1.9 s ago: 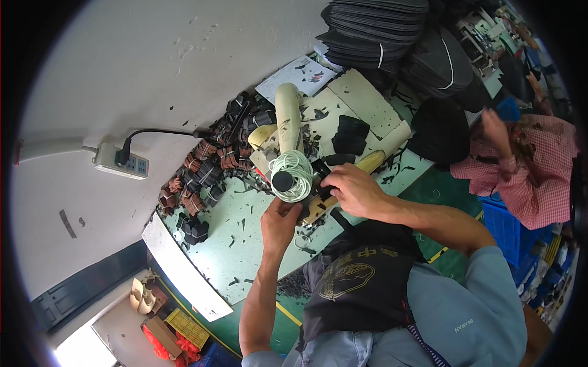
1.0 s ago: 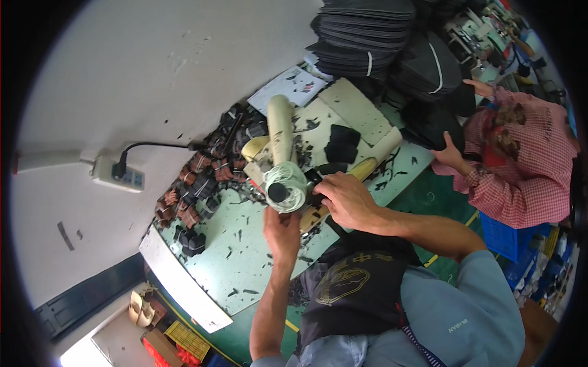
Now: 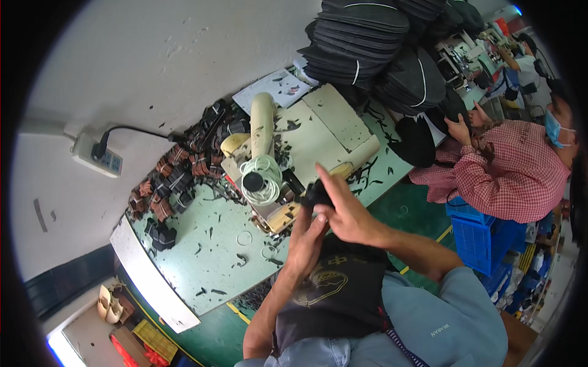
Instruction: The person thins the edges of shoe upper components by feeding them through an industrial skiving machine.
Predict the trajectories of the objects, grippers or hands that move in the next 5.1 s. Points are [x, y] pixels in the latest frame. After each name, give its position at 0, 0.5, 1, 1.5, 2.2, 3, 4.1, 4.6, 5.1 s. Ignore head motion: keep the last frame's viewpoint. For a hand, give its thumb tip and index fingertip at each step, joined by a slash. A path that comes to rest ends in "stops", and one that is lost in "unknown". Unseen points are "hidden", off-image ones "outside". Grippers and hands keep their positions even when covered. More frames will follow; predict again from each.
stack of black shoe pieces: [317, 195] [302, 277] [252, 300] [230, 308] [233, 287] [337, 223] [187, 256] [163, 252] [163, 252]
white rubber band: [269, 252] [269, 252] [271, 248] [249, 292] [245, 293] hidden hidden [163, 254] [163, 254]
bundle of curved black pieces: hidden hidden hidden hidden hidden hidden hidden [157, 251] [176, 283]
white rubber band: hidden hidden hidden hidden hidden hidden hidden [157, 251] [178, 284]
left hand: [321, 214]/[320, 200] [319, 275]/[314, 263] [268, 296]/[266, 288] [252, 312]/[249, 298] [244, 299]/[241, 277] [289, 266]/[282, 246] [202, 263]/[188, 256] [161, 259]/[167, 251] [166, 296]/[190, 270]
right hand: [321, 206]/[320, 165] [306, 284]/[291, 265] [281, 251]/[278, 249] [247, 277]/[250, 281] [261, 299]/[267, 300] [327, 224]/[334, 216] [288, 252]/[286, 237] [257, 259]/[253, 247] [185, 292]/[176, 274]

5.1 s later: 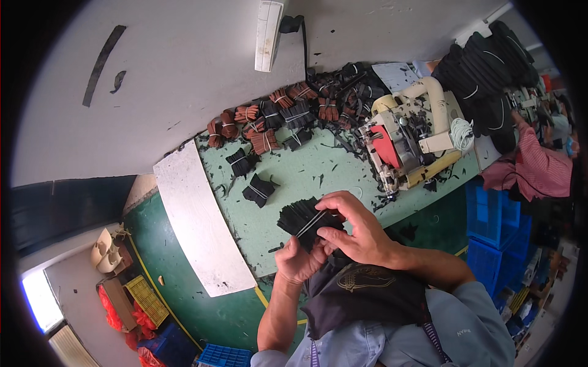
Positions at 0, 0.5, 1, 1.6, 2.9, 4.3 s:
bundle of curved black pieces: [308, 221] [329, 213] [333, 220] [337, 237] [330, 220] [323, 227]
white rubber band: [311, 223] [337, 219] [331, 231] [334, 249] hidden hidden
left hand: [285, 238]/[321, 210] [323, 229]/[333, 213] [341, 233]/[325, 209] [348, 260]/[348, 240] [331, 228]/[329, 221] [330, 234]/[326, 224]
right hand: [324, 232]/[323, 207] [345, 224]/[350, 197] [345, 234]/[348, 210] [353, 250]/[354, 245] [347, 224]/[343, 214] [330, 230]/[327, 220]

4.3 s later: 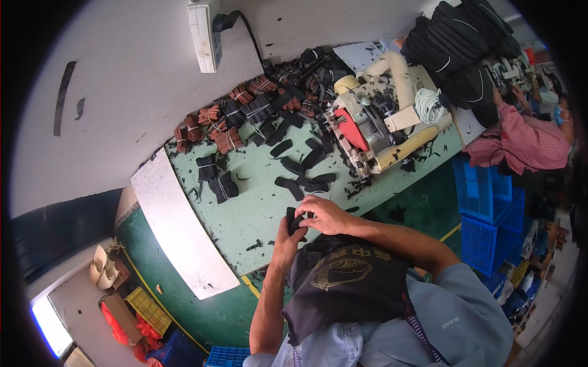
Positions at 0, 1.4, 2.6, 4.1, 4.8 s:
bundle of curved black pieces: [296, 221] [279, 231] [278, 233] [242, 227] [242, 227]
curved black shoe piece: hidden hidden hidden [296, 194] [276, 215]
small bunch of black shoe pieces: [316, 186] [316, 186] [316, 186] [307, 185] [300, 212]
left hand: [303, 227]/[299, 217] [288, 237]/[291, 227] [286, 236]/[291, 229] [299, 201]/[291, 195] [304, 222]/[297, 216]
right hand: [302, 223]/[298, 213] [289, 229]/[295, 222] [291, 231]/[290, 221] [314, 191]/[314, 182] [304, 213]/[304, 209]

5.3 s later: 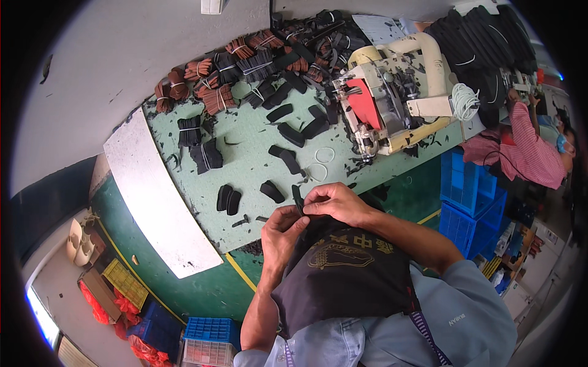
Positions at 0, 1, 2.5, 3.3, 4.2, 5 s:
small bunch of black shoe pieces: [298, 199] [265, 215] [271, 229] [279, 224] [274, 227] [263, 227]
left hand: [306, 217]/[297, 209] [263, 223]/[262, 220] [267, 226]/[261, 218] [279, 226]/[272, 217] [268, 225]/[265, 216] [258, 223]/[258, 218]
right hand: [306, 210]/[305, 206] [272, 200]/[268, 186] [285, 206]/[281, 204] [285, 212]/[277, 211] [278, 209]/[271, 209] [281, 207]/[281, 203]

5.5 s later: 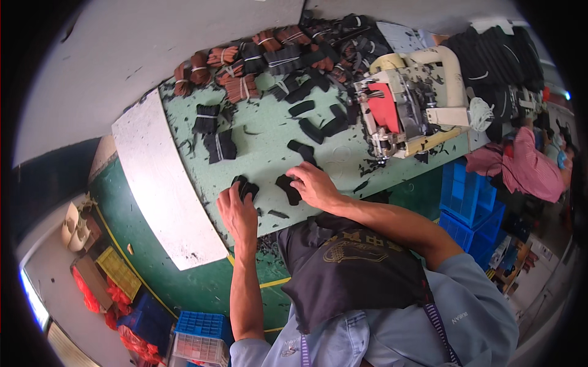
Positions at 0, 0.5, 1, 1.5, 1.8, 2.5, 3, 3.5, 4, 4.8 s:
curved black shoe piece: [299, 147] [299, 147] [285, 158] [237, 191] [239, 189] hidden hidden hidden hidden hidden
curved black shoe piece: [309, 157] [311, 165] [314, 173] [294, 189] [295, 189] [259, 192] [258, 190] [259, 189] [259, 189] hidden
curved black shoe piece: [311, 130] [311, 130] [311, 130] [311, 130] [311, 130] [311, 130] [306, 132] [290, 156] [245, 188] hidden
curved black shoe piece: hidden hidden hidden hidden hidden hidden hidden [312, 131] [308, 129] [329, 141]
curved black shoe piece: [301, 107] [301, 107] [301, 107] [301, 107] [301, 107] [301, 107] [301, 107] [301, 107] [301, 107] [308, 144]
left hand: [248, 195]/[241, 186] [285, 162]/[282, 151] [271, 164]/[268, 160] [233, 204]/[231, 194] [242, 201]/[235, 191] [252, 205]/[250, 200] [258, 196]/[248, 189] [265, 184]/[261, 180] [247, 190]/[239, 182] [294, 141]/[295, 134]
right hand: [295, 183]/[292, 176] [305, 163]/[309, 149] [314, 170]/[318, 165] [297, 191]/[299, 186] [299, 189]/[301, 186] [272, 190]/[272, 186] [311, 139]/[316, 129] [296, 159]/[293, 163] [311, 137]/[314, 130] [332, 145]/[329, 137]

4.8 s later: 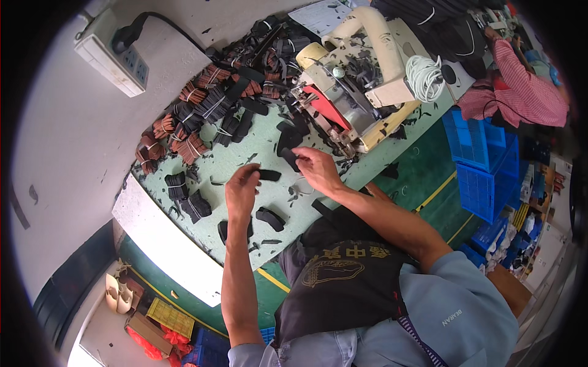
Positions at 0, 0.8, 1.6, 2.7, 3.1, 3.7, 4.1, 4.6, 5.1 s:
curved black shoe piece: [290, 159] [294, 171] [294, 175] [313, 178] [320, 181] [305, 159] [302, 172] [306, 172] [311, 177]
curved black shoe piece: [267, 174] [288, 169] hidden hidden hidden hidden hidden hidden hidden
curved black shoe piece: [286, 128] [286, 128] [286, 128] [286, 128] [285, 135] [300, 185] [290, 187] stops
left hand: [256, 174]/[255, 167] [286, 169]/[285, 162] [283, 170]/[284, 160] [287, 171]/[297, 162] [289, 128]/[276, 131] [299, 187]/[296, 186] [287, 188]/[286, 184] [294, 192]/[296, 190] [284, 192]/[283, 192]
right hand: [295, 162]/[291, 154] [310, 170]/[304, 166] [303, 176]/[295, 170] [308, 171]/[297, 170] [319, 186]/[309, 177] [303, 166]/[298, 155] [298, 180]/[290, 167] [298, 184]/[290, 170] [309, 176]/[300, 169]

